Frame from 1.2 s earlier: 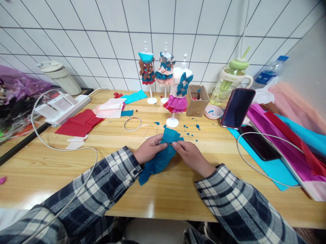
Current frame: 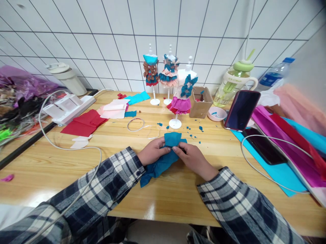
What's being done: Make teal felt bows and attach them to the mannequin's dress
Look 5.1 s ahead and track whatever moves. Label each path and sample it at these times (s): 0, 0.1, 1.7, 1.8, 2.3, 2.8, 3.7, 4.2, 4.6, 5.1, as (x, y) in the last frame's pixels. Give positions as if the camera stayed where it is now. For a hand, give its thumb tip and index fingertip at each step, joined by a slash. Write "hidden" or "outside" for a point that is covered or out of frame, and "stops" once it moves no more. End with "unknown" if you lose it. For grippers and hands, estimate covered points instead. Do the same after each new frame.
large teal felt sheet: (159, 165) (160, 164) (161, 165) (161, 165) (161, 162) (143, 146) (113, 118) stops
small teal felt piece: hidden hidden hidden hidden (173, 146) (176, 144) (172, 142) (173, 149) (172, 149) (166, 138)
small teal felt piece: (184, 141) (184, 141) (184, 141) (184, 141) (184, 141) (184, 141) (184, 141) (184, 141) (184, 141) (182, 132)
black thread snips: hidden hidden (173, 144) (173, 144) (188, 141) (186, 142) (186, 143) (187, 141) (187, 141) (184, 134)
right hand: (173, 147)/(180, 155) (175, 146)/(181, 154) (175, 146)/(179, 155) (175, 145)/(178, 154) (178, 143)/(183, 148) (183, 145)/(182, 138) (181, 145)/(180, 143) (178, 146)/(183, 142) (180, 144)/(183, 143) (184, 134)/(184, 134)

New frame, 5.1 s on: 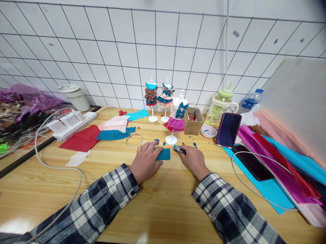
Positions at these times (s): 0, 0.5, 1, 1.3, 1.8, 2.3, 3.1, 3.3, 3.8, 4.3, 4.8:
small teal felt piece: (163, 155) (170, 156) (171, 157) (171, 156) (171, 153) stops
small teal felt piece: (178, 148) (170, 150) (170, 150) (170, 148) hidden hidden hidden hidden hidden hidden hidden
black thread snips: (180, 150) (179, 151) (178, 151) (178, 153) (177, 160) (178, 161) (178, 157) stops
thin white tape roll: (134, 140) (134, 140) (136, 140) (143, 136) (164, 154) (164, 155) (160, 151) (159, 152) (163, 157) stops
left hand: (162, 163)/(165, 151) (172, 173)/(177, 162) (142, 146)/(138, 145) (144, 140)/(144, 141) (167, 161)/(170, 155) (167, 159)/(171, 157) (167, 159)/(164, 142) (166, 159)/(164, 142) (169, 169)/(175, 153) stops
right hand: (180, 150)/(180, 150) (175, 152)/(172, 150) (177, 153)/(177, 149) (176, 155)/(176, 150) (169, 160)/(169, 162) (169, 162)/(168, 160) (165, 165)/(165, 168) (169, 162)/(169, 165) (172, 158)/(169, 157) (172, 159)/(169, 152) (173, 158)/(169, 152)

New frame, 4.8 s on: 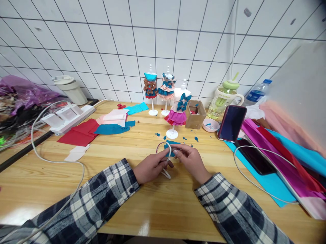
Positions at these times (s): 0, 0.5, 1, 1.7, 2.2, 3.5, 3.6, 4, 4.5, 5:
thin white tape roll: (164, 151) (164, 153) (166, 152) (160, 149) (165, 150) (166, 153) (166, 153) (167, 156) (169, 157) (169, 150)
left hand: (168, 163)/(176, 149) (168, 165)/(177, 153) (168, 164)/(177, 151) (162, 154)/(168, 143) (166, 158)/(172, 145) (168, 163)/(170, 142) (167, 163)/(169, 141) (168, 161)/(168, 140) (170, 161)/(166, 138) (166, 157)/(174, 149)
right hand: (173, 153)/(170, 147) (174, 152)/(173, 151) (178, 152)/(176, 154) (177, 152)/(175, 154) (174, 151)/(173, 150) (174, 153)/(172, 154) (174, 152)/(171, 151) (175, 153)/(172, 153) (177, 154)/(175, 154) (181, 147)/(178, 148)

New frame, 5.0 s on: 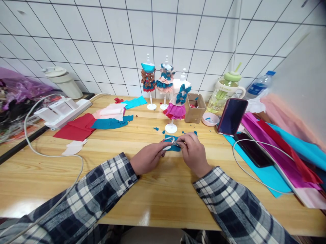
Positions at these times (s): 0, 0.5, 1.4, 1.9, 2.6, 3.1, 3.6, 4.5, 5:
black thread snips: (177, 142) (177, 144) (173, 143) (173, 144) (173, 145) (172, 145) (172, 146) (172, 145) (192, 139)
thin white tape roll: (168, 144) (164, 141) (164, 141) (164, 141) (161, 138) (161, 137) (161, 138) (158, 139) (146, 133)
left hand: (164, 151)/(173, 143) (162, 145)/(167, 137) (163, 146)/(163, 132) (163, 147)/(164, 131) (161, 149)/(165, 130) (160, 149)/(166, 132) (160, 149)/(166, 130) (160, 147)/(161, 127) (147, 135)/(151, 123)
right hand: (180, 141)/(176, 142) (182, 145)/(184, 145) (177, 142)/(174, 152) (176, 143)/(174, 152) (175, 145)/(178, 151) (174, 146)/(177, 153) (174, 146)/(177, 152) (173, 145)/(176, 152) (189, 140)/(191, 142)

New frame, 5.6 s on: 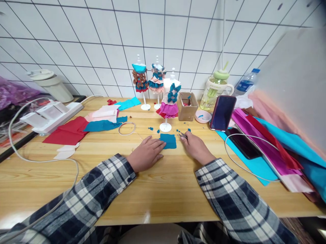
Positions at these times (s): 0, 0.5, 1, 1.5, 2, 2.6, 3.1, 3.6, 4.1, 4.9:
small teal felt piece: (168, 142) (160, 147) (158, 149) (164, 147) (164, 148) (163, 149) stops
small teal felt piece: hidden hidden (159, 142) (149, 131) stops
black thread snips: (183, 136) (180, 139) (189, 141) stops
left hand: (162, 155)/(166, 145) (156, 148)/(158, 146) (153, 143)/(153, 142) (163, 154)/(162, 154) (163, 153)/(162, 155) stops
right hand: (182, 138)/(185, 139) (181, 140)/(180, 140) (167, 154)/(165, 154) (168, 154)/(167, 155) (168, 153)/(167, 155) (168, 152)/(168, 154) (168, 152)/(168, 153) (168, 152)/(169, 153) (169, 152)/(168, 152) (166, 152)/(166, 153)

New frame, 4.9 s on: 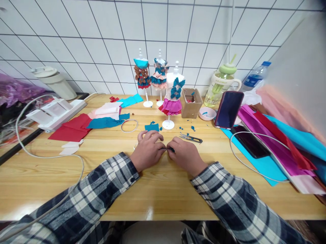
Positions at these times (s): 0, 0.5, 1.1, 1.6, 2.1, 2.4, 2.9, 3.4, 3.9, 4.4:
small teal felt piece: (167, 148) (163, 145) (163, 145) (163, 138) (166, 140) (166, 141) (165, 142) (169, 152) (168, 158) (159, 153)
left hand: (164, 149)/(165, 150) (161, 146)/(161, 148) (162, 146)/(162, 148) (163, 141)/(162, 144) (164, 143)/(164, 144) (164, 144)/(165, 145) (161, 140)/(162, 141) (163, 146)/(166, 148) (162, 153)/(165, 155) (163, 153)/(162, 154)
right hand: (168, 149)/(168, 150) (189, 134)/(188, 134) (178, 136)/(178, 137) (164, 145)/(164, 146) (164, 143)/(166, 147) (165, 144)/(167, 147) (166, 146)/(164, 144) (168, 149)/(167, 148) (168, 152)/(166, 153) (168, 152)/(168, 153)

